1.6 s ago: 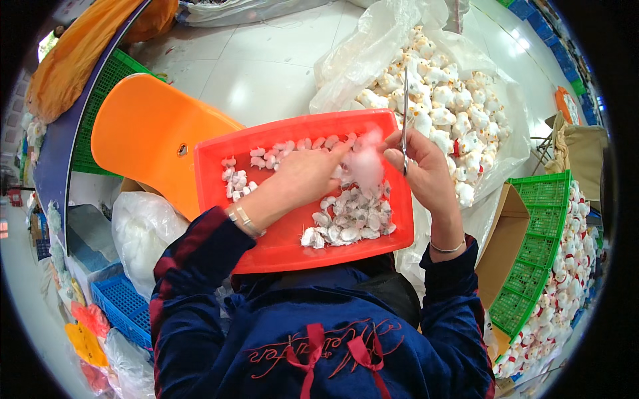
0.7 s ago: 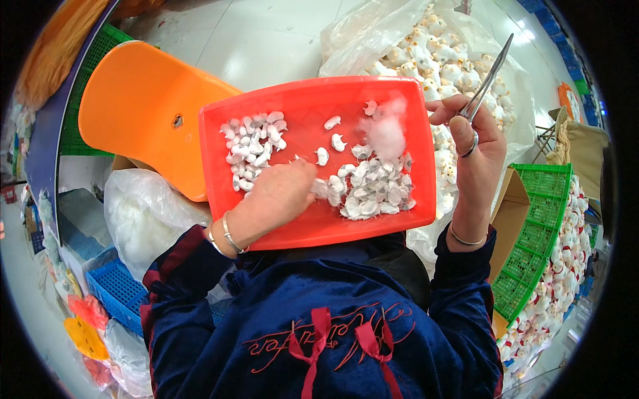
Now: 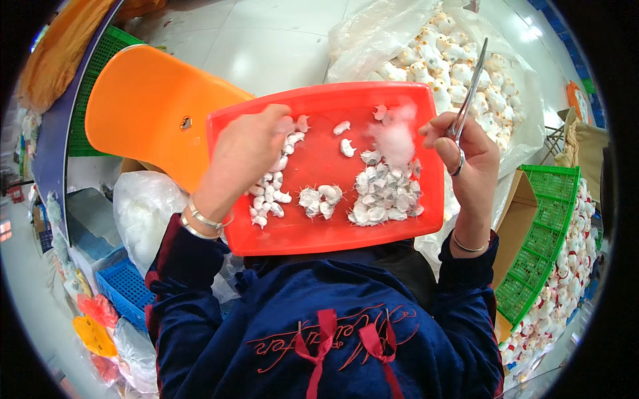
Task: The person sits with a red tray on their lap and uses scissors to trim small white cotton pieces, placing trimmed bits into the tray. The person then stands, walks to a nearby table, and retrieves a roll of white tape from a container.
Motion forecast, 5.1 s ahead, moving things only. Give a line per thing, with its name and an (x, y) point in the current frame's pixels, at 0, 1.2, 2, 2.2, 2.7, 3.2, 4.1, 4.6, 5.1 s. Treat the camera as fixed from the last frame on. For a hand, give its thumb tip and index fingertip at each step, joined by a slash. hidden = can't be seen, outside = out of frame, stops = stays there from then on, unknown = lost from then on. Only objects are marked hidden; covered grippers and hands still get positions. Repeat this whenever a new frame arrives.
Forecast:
metal scissor-style forceps: (466, 105) (368, 179) (370, 164) (363, 160) (349, 136) (339, 165) (340, 172) (340, 178) (341, 184)
small white fabric piece: hidden (262, 185) (300, 171) (303, 167) (317, 170) (293, 154) (303, 158) (303, 161) (301, 164)
wad of white cotton stuffing: hidden (261, 216) (291, 213) (288, 214) (305, 205) (290, 191) (296, 195) (294, 191) (297, 190)
left hand: (281, 128)/(281, 114) (259, 189)/(268, 176) (293, 176)/(312, 174) (292, 176)/(308, 163) (311, 175)/(317, 163) (285, 155)/(296, 155) (288, 161)/(302, 161) (290, 161)/(295, 154) (295, 161)/(294, 145)
right hand: (428, 143)/(432, 122) (390, 213)/(390, 188) (392, 200)/(401, 175) (381, 204)/(390, 184) (327, 178)/(328, 165) (367, 199)/(366, 171) (361, 207)/(362, 174) (360, 222)/(362, 193) (360, 225)/(362, 202)

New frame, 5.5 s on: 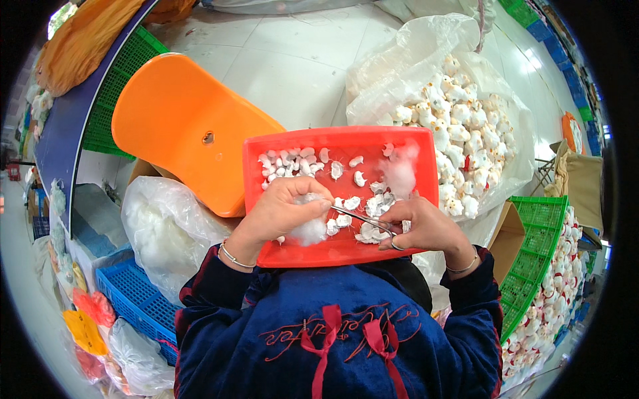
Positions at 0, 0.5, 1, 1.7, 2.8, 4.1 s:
metal scissor-style forceps: (361, 217) (365, 217) (372, 205) (370, 206) (360, 215) (379, 218)
small white fabric piece: (321, 200) (323, 202) (331, 195) (330, 187) (334, 195) (342, 202)
wad of white cotton stuffing: (310, 229) (314, 229) (304, 227) (315, 218) (324, 221) (304, 230)
left hand: (327, 204)/(330, 203) (329, 209)/(329, 203) (325, 190)/(320, 209) (323, 189)/(331, 187) (322, 193)/(325, 191) (317, 211)/(321, 197)
right hand: (383, 247)/(384, 230) (388, 246)/(396, 230) (406, 227)/(406, 210) (389, 238)/(392, 218) (368, 254)/(373, 222) (396, 250)/(402, 237)

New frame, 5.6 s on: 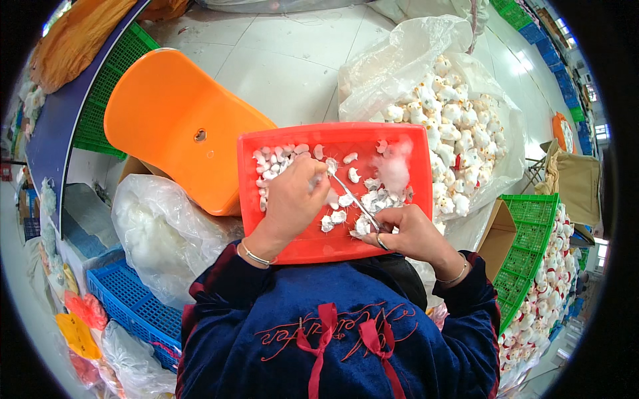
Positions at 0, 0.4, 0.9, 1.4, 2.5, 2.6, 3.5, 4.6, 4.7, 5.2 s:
metal scissor-style forceps: (357, 202) (366, 208) (387, 208) (375, 207) (376, 195) (368, 199) (368, 207) (365, 204) (364, 202) (370, 200)
small white fabric piece: (329, 170) (334, 182) (349, 180) (337, 179) (320, 171) (320, 175) (334, 190) (324, 193) (324, 189) (329, 186)
wad of white cotton stuffing: hidden hidden (306, 215) (323, 210) (346, 169) (338, 174) (339, 210) (336, 210) (331, 208) (337, 197)
left hand: (322, 180)/(323, 171) (335, 189)/(337, 176) (313, 189)/(319, 172) (336, 178)/(341, 174) (313, 172)/(317, 164) (320, 178)/(323, 172) (334, 195)/(336, 192) (330, 194)/(330, 195) (324, 190)/(325, 191) (324, 187)/(327, 184)
right hand: (368, 241)/(378, 237) (375, 242)/(383, 239) (398, 243)/(405, 240) (389, 244)/(396, 232) (390, 220)/(391, 201) (383, 223)/(385, 203) (385, 229)/(383, 209) (384, 223)/(378, 201) (388, 226)/(383, 199) (393, 223)/(387, 205)

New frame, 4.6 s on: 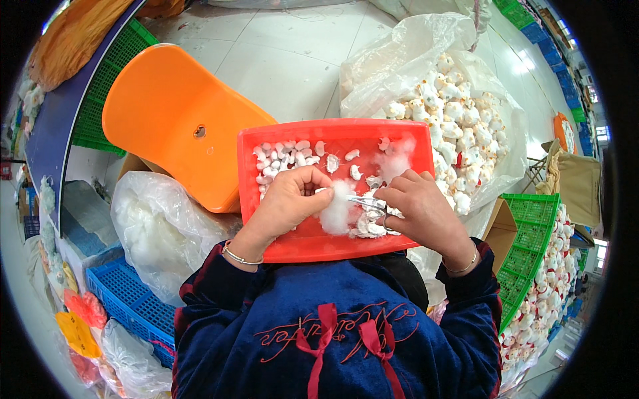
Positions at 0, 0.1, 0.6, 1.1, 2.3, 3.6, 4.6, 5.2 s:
metal scissor-style forceps: (367, 202) (366, 200) (373, 198) (364, 194) (374, 160) (386, 188) (337, 208) (357, 183)
small white fabric piece: (326, 191) (326, 187) (331, 184) (324, 183) (288, 169) (289, 178) (266, 154) (302, 171)
wad of white cotton stuffing: (337, 208) (333, 206) (339, 195) (335, 193) (377, 180) (362, 183) (291, 206) (291, 210)
left hand: (332, 191)/(332, 192) (326, 188)/(326, 189) (325, 184)/(329, 182) (318, 180)/(320, 179) (283, 168)/(284, 163) (286, 174)/(292, 174) (258, 151)/(273, 148) (295, 170)/(300, 164)
right hand: (387, 222)/(380, 199) (390, 225)/(386, 197) (395, 222)/(390, 203) (394, 216)/(390, 185) (386, 192)/(391, 171) (417, 211)/(415, 187) (370, 242)/(359, 197) (385, 213)/(381, 191)

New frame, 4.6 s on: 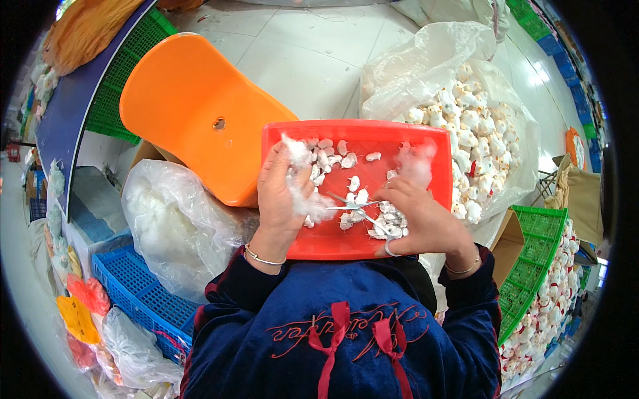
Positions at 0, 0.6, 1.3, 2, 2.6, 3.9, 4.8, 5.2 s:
metal scissor-style forceps: (356, 207) (377, 184) (375, 193) (382, 184) (377, 194) (372, 186) (365, 187) (364, 191)
small white fabric piece: (291, 150) (324, 169) (328, 179) (323, 174) (337, 179) (326, 182) (331, 177) (335, 175)
wad of white cotton stuffing: (312, 202) (312, 207) (310, 214) (305, 220) (314, 218) (305, 224) (309, 222) (315, 220)
left hand: (282, 147)/(297, 144) (317, 168)/(323, 162) (326, 176)/(328, 174) (318, 171)/(319, 172) (331, 177)/(336, 174) (323, 177)/(327, 177) (323, 173)/(329, 172) (326, 170)/(333, 168)
right hand: (386, 243)/(379, 198) (403, 216)/(401, 194) (408, 221)/(406, 180) (405, 219)/(406, 175) (400, 219)/(397, 199) (403, 219)/(401, 179) (396, 215)/(393, 184) (391, 217)/(390, 201)

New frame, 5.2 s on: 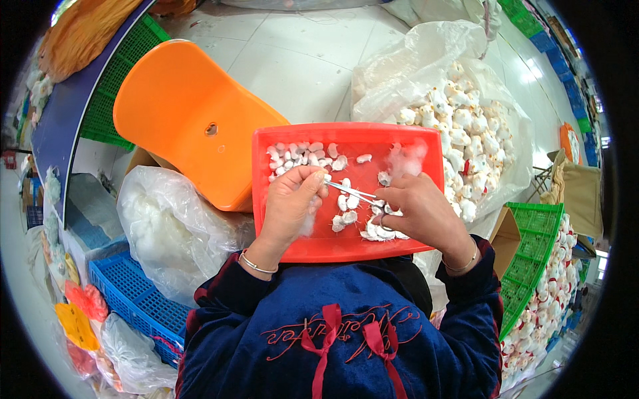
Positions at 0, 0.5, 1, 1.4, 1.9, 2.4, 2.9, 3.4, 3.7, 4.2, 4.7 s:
metal scissor-style forceps: (355, 194) (334, 199) (342, 186) (339, 187) (339, 189) (339, 191) (338, 195) (341, 197) (338, 196) (342, 193) (342, 204)
small white fabric piece: (326, 179) (317, 162) (307, 163) (304, 160) (307, 162) (314, 165) (308, 169) (311, 175) (301, 173) (307, 172) (316, 179)
wad of white cotton stuffing: (307, 223) (303, 220) (299, 216) (299, 217) (298, 216) (295, 215) (292, 214) (291, 217) (289, 216) (293, 215) hidden
left hand: (316, 174)/(324, 172) (317, 175)/(317, 159) (309, 173)/(319, 165) (310, 172)/(316, 162) (309, 173)/(315, 161) (314, 179)/(321, 174) (307, 173)/(313, 167) (309, 176)/(316, 175) (303, 172)/(311, 168) (306, 173)/(312, 167) (311, 180)/(317, 174)
right hand: (383, 219)/(382, 203) (328, 234)/(338, 234) (358, 220)/(367, 191) (354, 225)/(362, 200) (356, 226)/(364, 208) (345, 226)/(356, 210) (350, 229)/(360, 216) (353, 227)/(362, 212) (362, 232)/(363, 206) (363, 229)/(367, 201) (355, 237)/(363, 221)

